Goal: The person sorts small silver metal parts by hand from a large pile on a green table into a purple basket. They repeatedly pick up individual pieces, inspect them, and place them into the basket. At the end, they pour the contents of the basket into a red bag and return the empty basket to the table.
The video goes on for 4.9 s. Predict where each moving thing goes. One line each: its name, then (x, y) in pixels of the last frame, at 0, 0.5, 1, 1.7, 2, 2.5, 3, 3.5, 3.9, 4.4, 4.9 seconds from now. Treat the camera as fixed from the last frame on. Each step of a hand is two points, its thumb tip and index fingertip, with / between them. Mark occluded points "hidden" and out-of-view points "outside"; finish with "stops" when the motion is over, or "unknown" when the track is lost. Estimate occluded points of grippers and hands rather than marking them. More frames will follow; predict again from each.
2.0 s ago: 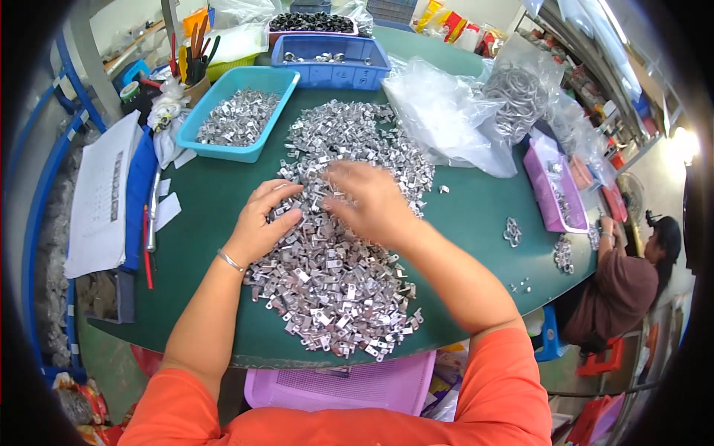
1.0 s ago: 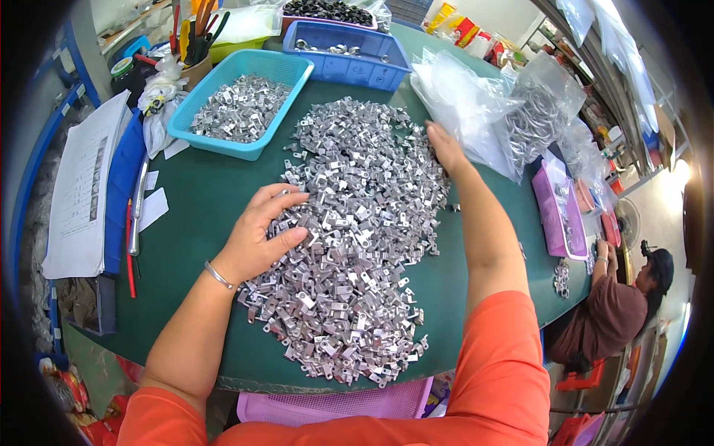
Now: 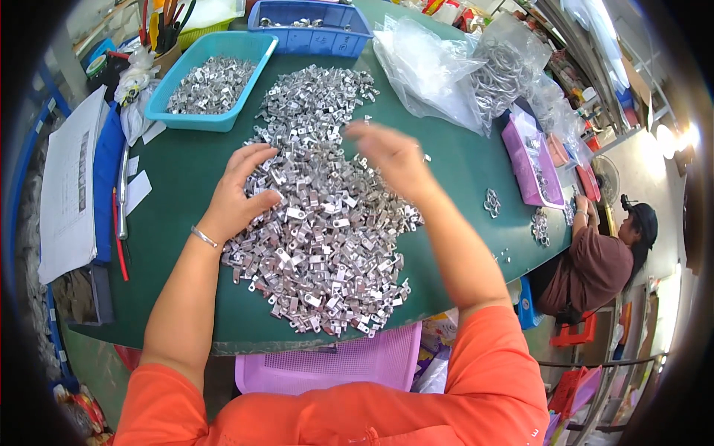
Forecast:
pile of small silver metal parts: (320, 217) (321, 223) (320, 214) (328, 207) (320, 214) (323, 218) (314, 223) (314, 232) (314, 231) (313, 233) (304, 227)
left hand: (282, 198)/(272, 152) (286, 192)/(278, 152) (288, 192)/(279, 155) (305, 196)/(271, 136) (308, 195)/(268, 133) (275, 158)/(251, 139) (248, 153)/(226, 138) (240, 150)/(260, 163) (233, 148)/(219, 136) (220, 139)/(251, 153) (258, 165)/(266, 169)
right hand: (361, 151)/(350, 139) (401, 195)/(388, 196) (389, 154)/(387, 142) (333, 85)/(329, 86) (326, 117)/(309, 122) (321, 78)/(315, 77) (281, 100)/(271, 102) (279, 147)/(268, 156) (254, 128)/(248, 112) (258, 186)/(234, 197) (315, 76)/(311, 58)

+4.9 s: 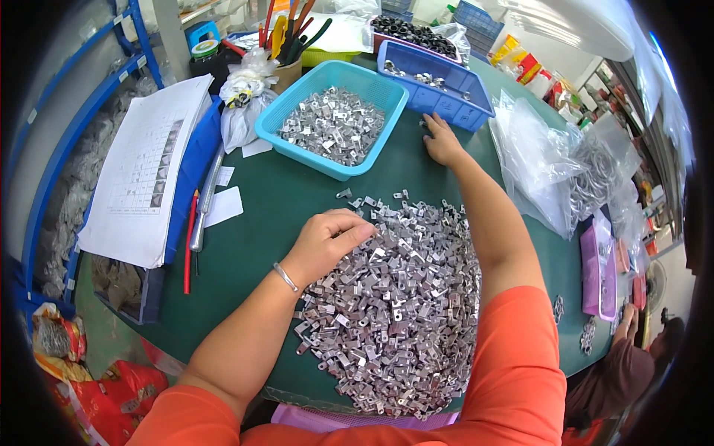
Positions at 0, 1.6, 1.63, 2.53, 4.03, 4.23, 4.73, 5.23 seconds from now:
large purple mesh basket: (357, 420) (357, 420) (357, 420) (367, 425) (374, 417) stops
small silver metal bracket: hidden hidden hidden hidden (418, 416) (394, 412) (331, 394) (331, 394)
small silver metal bracket: hidden hidden hidden (425, 429) (425, 429) (425, 429) (417, 412) (321, 401)
left hand: (368, 230)/(372, 234) (373, 221)/(374, 221) (371, 219)/(372, 219) (290, 416)/(276, 410) (302, 409)/(307, 394) (296, 409)/(301, 396) (298, 400)/(301, 394) (301, 410)/(303, 405)
right hand: (426, 138)/(426, 117) (451, 222)/(442, 215) (461, 231)/(451, 222) (435, 439)/(451, 428) (431, 423)/(425, 418) (422, 413)/(427, 407) (419, 406)/(415, 403) (425, 396)/(432, 392)

